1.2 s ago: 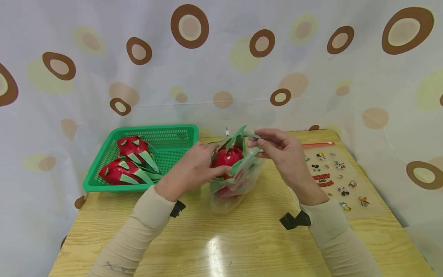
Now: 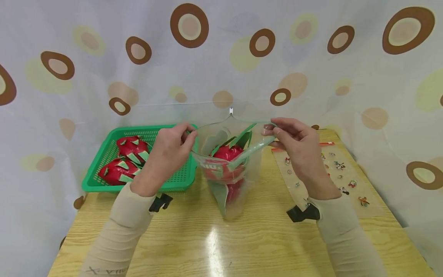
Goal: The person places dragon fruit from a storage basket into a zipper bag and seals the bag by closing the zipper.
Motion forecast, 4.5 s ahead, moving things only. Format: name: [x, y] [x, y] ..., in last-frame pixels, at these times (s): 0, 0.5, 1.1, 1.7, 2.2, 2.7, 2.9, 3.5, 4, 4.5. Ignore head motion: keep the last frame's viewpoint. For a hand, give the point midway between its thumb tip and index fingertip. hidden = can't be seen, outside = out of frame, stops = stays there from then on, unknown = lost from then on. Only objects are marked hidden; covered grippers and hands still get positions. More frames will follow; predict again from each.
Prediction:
red dragon fruit: [226, 162] [230, 179] [233, 176] [235, 177] [235, 177] [234, 177] [234, 177] [244, 173] [246, 170] [249, 167]
clear zipper bag with green monster print: [230, 169] [233, 166] [235, 162] [236, 161] [233, 160] [231, 160] [231, 160] [236, 156] stops
left hand: [203, 136] [205, 134] [213, 138] [209, 130] [211, 130] [210, 109] [218, 110] [209, 112] [200, 117] [192, 127]
right hand: [275, 126] [280, 119] [278, 113] [271, 145] [252, 160] [253, 158] [252, 158] [272, 145] [289, 129] [291, 118]

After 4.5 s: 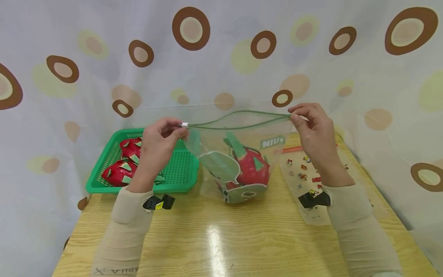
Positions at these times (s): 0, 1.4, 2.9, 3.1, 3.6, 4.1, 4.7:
left hand: [193, 128] [192, 140] [200, 156] [199, 156] [195, 155] [194, 155] [191, 155]
right hand: [293, 119] [257, 143] [202, 157] [206, 152] [217, 146] [222, 143] [235, 138]

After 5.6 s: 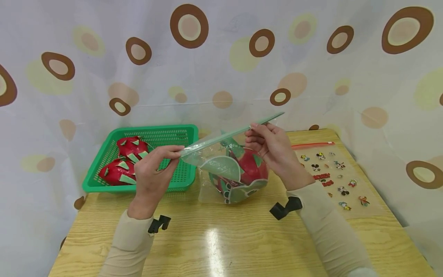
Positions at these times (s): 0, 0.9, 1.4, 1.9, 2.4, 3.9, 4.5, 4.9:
red dragon fruit: [251, 166] [251, 166] [251, 166] [252, 163] [253, 165] [252, 163] [247, 157] [245, 155]
left hand: [188, 154] [187, 154] [184, 152] [188, 149] [220, 166] [235, 167] [235, 163] [232, 161]
right hand: [257, 126] [282, 119] [281, 129] [263, 159] [258, 167] [259, 171] [256, 165] [255, 161]

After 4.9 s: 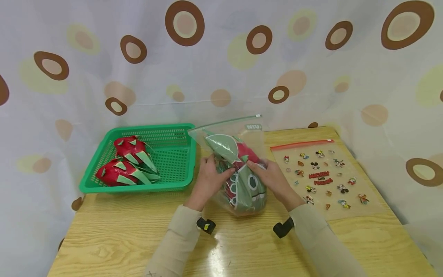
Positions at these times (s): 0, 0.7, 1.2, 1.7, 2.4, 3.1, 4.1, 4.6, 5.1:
red dragon fruit: [242, 155] [237, 155] [236, 155] [239, 154] [239, 151] [237, 149] stops
left hand: [230, 160] [228, 157] [230, 155] [228, 157] [224, 160] [229, 158] [278, 173] [291, 192] [291, 193]
right hand: [253, 160] [250, 158] [256, 157] [260, 158] [263, 160] [263, 157] [322, 161] [344, 170] [352, 176]

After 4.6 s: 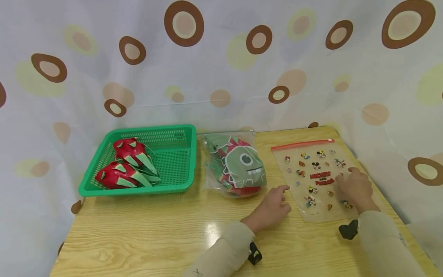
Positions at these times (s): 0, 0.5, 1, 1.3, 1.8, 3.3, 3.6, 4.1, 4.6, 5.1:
Mickey print bag with orange zipper: [323, 178] [318, 181] [315, 189] [316, 186] [308, 179] [285, 191] [288, 192] [278, 194] [276, 192] [283, 201]
left hand: [292, 192] [293, 194] [293, 193] [299, 195] [286, 187] [250, 173] [261, 185] [258, 174] [266, 164] [273, 165]
right hand: [346, 170] [354, 176] [350, 176] [348, 173] [342, 169] [312, 163] [305, 162] [298, 160] [290, 151] [268, 159]

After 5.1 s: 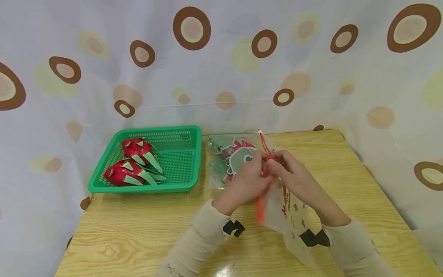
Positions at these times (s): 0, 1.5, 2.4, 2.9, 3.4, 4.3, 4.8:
Mickey print bag with orange zipper: [285, 202] [288, 164] [276, 170] [277, 175] [276, 174] [281, 175] [284, 175]
left hand: [276, 166] [250, 169] [257, 171] [251, 166] [229, 157] [151, 149] [132, 160]
right hand: [271, 160] [328, 140] [293, 149] [284, 155] [283, 154] [289, 156] [291, 156]

